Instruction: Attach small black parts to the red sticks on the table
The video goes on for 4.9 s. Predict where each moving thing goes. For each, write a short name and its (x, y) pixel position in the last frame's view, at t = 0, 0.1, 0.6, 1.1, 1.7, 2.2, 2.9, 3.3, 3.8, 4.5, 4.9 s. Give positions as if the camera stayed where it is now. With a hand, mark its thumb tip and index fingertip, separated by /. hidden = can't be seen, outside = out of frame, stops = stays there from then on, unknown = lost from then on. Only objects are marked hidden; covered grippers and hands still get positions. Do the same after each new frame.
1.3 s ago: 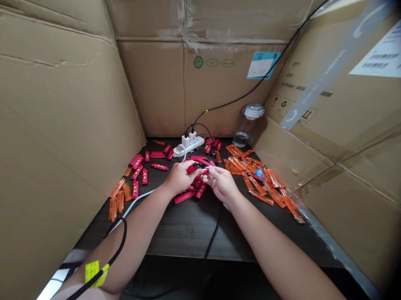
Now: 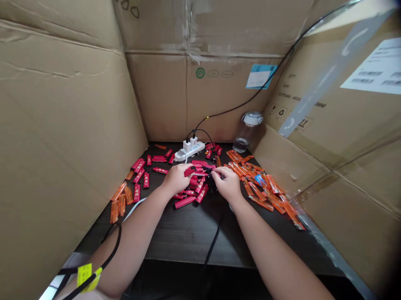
handful of red sticks with black tips: (189, 172) (190, 171) (196, 176) (201, 181) (202, 180) (205, 180) (199, 174) (192, 172) (194, 175) (194, 178) (197, 177)
left hand: (194, 174)/(195, 166) (200, 173)/(201, 167) (210, 179)/(211, 171) (209, 181)/(211, 175) (210, 180)/(213, 172) (208, 181)/(212, 170) (201, 177)/(204, 169) (202, 174)/(201, 177) (211, 179)/(213, 174) (210, 182)/(215, 175) (212, 184)/(213, 187)
right hand: (212, 172)/(210, 172) (210, 173)/(208, 170) (210, 177)/(208, 169) (212, 178)/(207, 178) (214, 176)/(213, 184) (212, 176)/(212, 183) (211, 169)/(211, 177) (211, 174)/(209, 177) (208, 181)/(207, 177) (212, 180)/(210, 176) (213, 179)/(210, 180)

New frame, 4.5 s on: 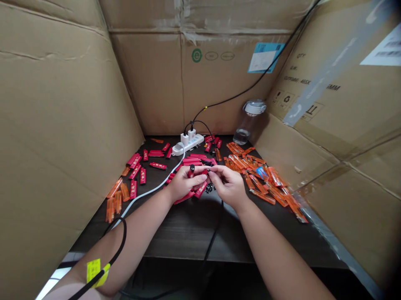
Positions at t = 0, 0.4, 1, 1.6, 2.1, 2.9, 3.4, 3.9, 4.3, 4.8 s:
handful of red sticks with black tips: (191, 172) (194, 172) (193, 171) (191, 169) (192, 173) (193, 172) (195, 169) (199, 175) stops
left hand: (208, 177)/(214, 169) (210, 179)/(211, 181) (209, 176)/(207, 177) (207, 171)/(206, 166) (210, 175)/(211, 171) (208, 176)/(211, 171) (191, 176)/(202, 166) (200, 179)/(204, 168) (206, 170)/(211, 166) (207, 174)/(208, 167)
right hand: (211, 174)/(208, 170) (211, 174)/(208, 175) (212, 170)/(212, 174) (210, 169)/(209, 171) (207, 175)/(208, 176) (210, 173)/(214, 176) (209, 163)/(213, 165) (204, 177)/(202, 170) (210, 174)/(206, 168) (209, 171)/(207, 172)

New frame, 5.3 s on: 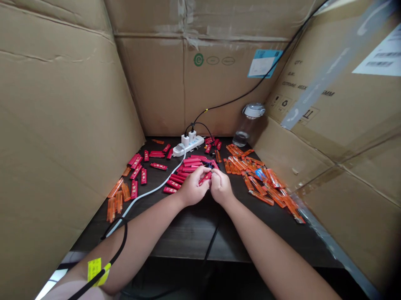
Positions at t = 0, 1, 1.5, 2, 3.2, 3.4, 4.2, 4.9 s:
handful of red sticks with black tips: (206, 177) (207, 173) (201, 171) (202, 167) (202, 177) (203, 178) hidden hidden
left hand: (211, 181)/(213, 173) (209, 177)/(212, 164) (205, 173)/(208, 163) (210, 172)/(207, 163) (214, 184)/(211, 177) (213, 184)/(211, 179) (204, 178)/(207, 176) (162, 163)/(155, 159)
right hand: (213, 174)/(212, 182) (213, 171)/(215, 180) (213, 163)/(212, 172) (209, 170)/(208, 171) (207, 181)/(211, 183) (208, 182)/(213, 184) (212, 163)/(213, 162) (214, 168)/(213, 167)

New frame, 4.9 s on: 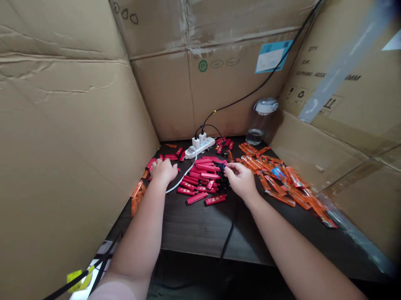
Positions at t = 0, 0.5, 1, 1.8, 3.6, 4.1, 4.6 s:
handful of red sticks with black tips: (152, 165) (152, 166) (153, 167) (158, 163) hidden (191, 148) (210, 166)
black cord loop strung with red sticks: (206, 175) (209, 177) (209, 176) (209, 177) (222, 177) (214, 178) (200, 172)
left hand: (175, 165)/(169, 162) (173, 166)/(164, 166) (179, 172)/(173, 165) (162, 169)/(160, 165) unknown
right hand: (225, 168)/(224, 168) (224, 170)/(222, 170) (224, 170)/(222, 171) (222, 172)/(219, 173) (214, 178)/(211, 180) (224, 167)/(221, 169) (214, 179)/(210, 178)

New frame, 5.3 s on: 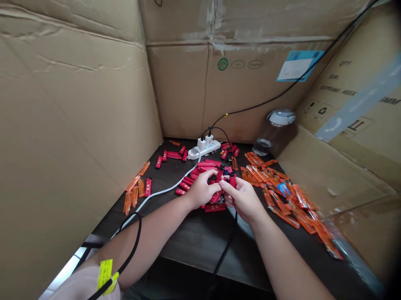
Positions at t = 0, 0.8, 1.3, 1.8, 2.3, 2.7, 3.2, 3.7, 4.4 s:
handful of red sticks with black tips: (221, 179) (222, 188) (218, 179) (216, 180) (215, 178) (210, 175) (216, 184) (216, 187) (216, 182)
left hand: (226, 184)/(225, 180) (228, 205)/(226, 203) (222, 188)/(222, 178) (227, 184)/(222, 179) (224, 179)/(220, 177) (223, 183)/(218, 175) (221, 188)/(225, 182) (221, 190)/(228, 177) (218, 191)/(224, 184)
right hand: (222, 181)/(224, 183) (220, 186)/(219, 176) (223, 181)/(224, 175) (219, 185)/(220, 179) (225, 183)/(229, 180) (222, 181)/(221, 183) (227, 182)/(224, 188) (228, 180)/(223, 185) (227, 175)/(225, 184)

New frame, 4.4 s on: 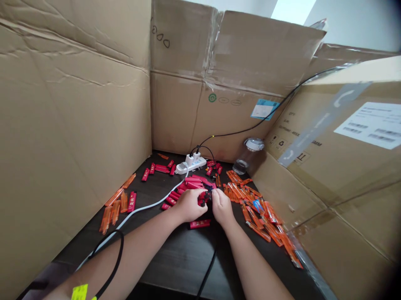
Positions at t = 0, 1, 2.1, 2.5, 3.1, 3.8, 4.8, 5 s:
handful of red sticks with black tips: (203, 197) (201, 200) (201, 196) (202, 200) (202, 197) (194, 191) (202, 197) (202, 196)
black cord loop strung with red sticks: (197, 191) (201, 195) (201, 194) (202, 194) (201, 196) (203, 199) (200, 194) (201, 193)
left hand: (205, 206)/(210, 199) (208, 212)/(208, 203) (209, 202)/(204, 197) (209, 204)/(208, 202) (212, 207)/(209, 201) (196, 193)/(198, 189) (214, 202)/(214, 192) (214, 202)/(212, 200)
right hand: (213, 191)/(211, 199) (214, 203)/(207, 202) (213, 197)/(212, 196) (210, 202)/(213, 202) (217, 196)/(219, 198) (217, 187)/(217, 187) (214, 195)/(210, 190) (214, 197)/(212, 193)

